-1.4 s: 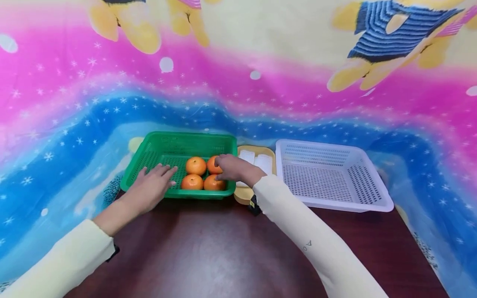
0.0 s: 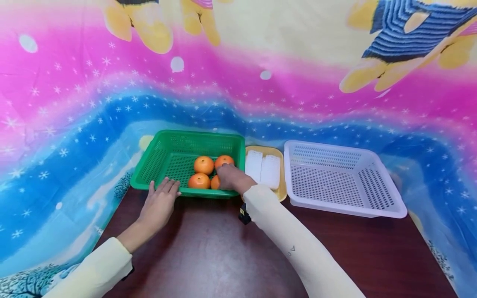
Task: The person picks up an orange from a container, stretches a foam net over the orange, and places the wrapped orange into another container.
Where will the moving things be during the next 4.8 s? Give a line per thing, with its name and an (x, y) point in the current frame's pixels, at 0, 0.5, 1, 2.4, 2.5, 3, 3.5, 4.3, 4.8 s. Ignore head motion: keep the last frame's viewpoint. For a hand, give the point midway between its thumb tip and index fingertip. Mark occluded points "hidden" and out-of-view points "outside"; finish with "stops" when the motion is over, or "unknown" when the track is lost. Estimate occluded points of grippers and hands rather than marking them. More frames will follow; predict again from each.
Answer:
orange: (219, 183) (218, 182) (221, 168) (260, 187) (263, 191) (269, 215) (268, 229) (265, 236) (264, 236)
right hand: (222, 184) (219, 182) (220, 169) (261, 187) (264, 192) (272, 216) (273, 231) (269, 237) (267, 236)

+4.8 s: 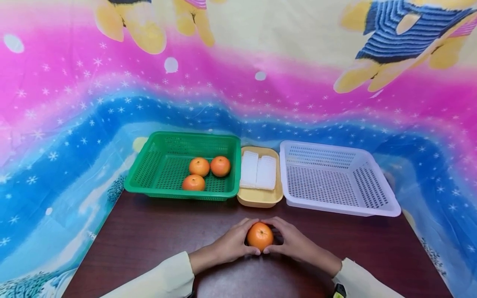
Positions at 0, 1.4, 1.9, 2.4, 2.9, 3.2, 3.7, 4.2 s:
white foam net: (267, 171) (267, 171) (257, 171) (256, 171) (256, 169) (255, 169) (255, 166) (264, 159)
right hand: (264, 237) (264, 175) (266, 170) (266, 173) (266, 174) (264, 169) (265, 163) (273, 158)

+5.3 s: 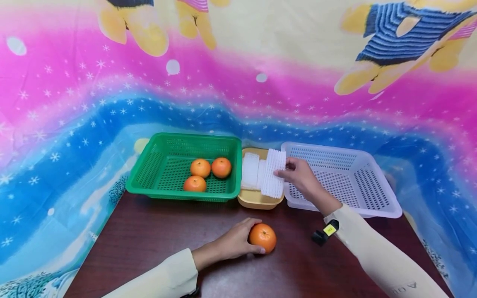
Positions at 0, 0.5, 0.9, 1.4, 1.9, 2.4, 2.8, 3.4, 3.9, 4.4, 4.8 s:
white foam net: (274, 173) (277, 190) (277, 199) (273, 200) (269, 205) (267, 209) (267, 214) (261, 224) (268, 224) (268, 216) (264, 209)
left hand: (267, 236) (267, 233) (258, 216) (259, 214) (258, 204) (258, 205) (263, 209) (263, 215) (263, 216) (264, 213) (252, 197)
right hand: (279, 170) (283, 186) (283, 196) (278, 199) (272, 208) (278, 209) (272, 208) (268, 211) (272, 221) (280, 208) (282, 207)

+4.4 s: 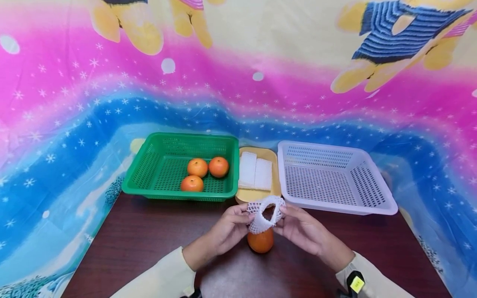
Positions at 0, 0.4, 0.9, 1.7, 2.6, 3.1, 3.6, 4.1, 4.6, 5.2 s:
white foam net: (265, 215) (262, 208) (263, 227) (263, 232) (264, 230) (267, 219) (265, 222) (264, 224) (262, 237) (263, 236)
left hand: (262, 212) (249, 197) (252, 213) (250, 220) (252, 218) (256, 203) (247, 202) (248, 206) (249, 223) (247, 225)
right hand: (278, 206) (279, 206) (277, 217) (277, 229) (278, 226) (285, 213) (285, 217) (289, 215) (277, 227) (278, 230)

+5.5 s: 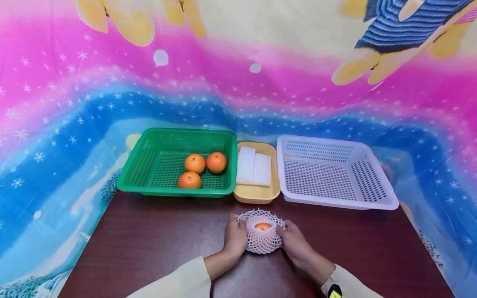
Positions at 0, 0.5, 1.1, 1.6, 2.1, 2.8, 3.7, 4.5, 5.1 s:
orange: (262, 235) (263, 232) (266, 232) (270, 227) (268, 219) (262, 212) (266, 213) (305, 156) (309, 154)
white foam net: (262, 233) (262, 230) (265, 230) (270, 228) (268, 221) (261, 216) (266, 218) (305, 156) (308, 154)
left hand: (247, 220) (252, 215) (253, 212) (259, 212) (272, 218) (262, 206) (265, 206) (286, 199) (298, 196)
right hand: (278, 226) (275, 215) (272, 213) (276, 210) unknown

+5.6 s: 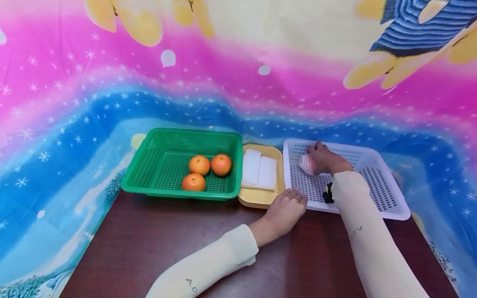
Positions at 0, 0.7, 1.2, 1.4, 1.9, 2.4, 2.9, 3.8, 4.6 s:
orange: (193, 183) (193, 183) (193, 183) (193, 183) (193, 183) (193, 183) (193, 183) (188, 183) (202, 169)
left hand: (305, 201) (305, 201) (305, 201) (306, 201) (267, 195) (177, 188) (170, 190) unknown
right hand: (313, 163) (312, 166) (312, 165) (312, 164) (299, 155) (239, 168) (196, 175) (189, 177) (202, 168)

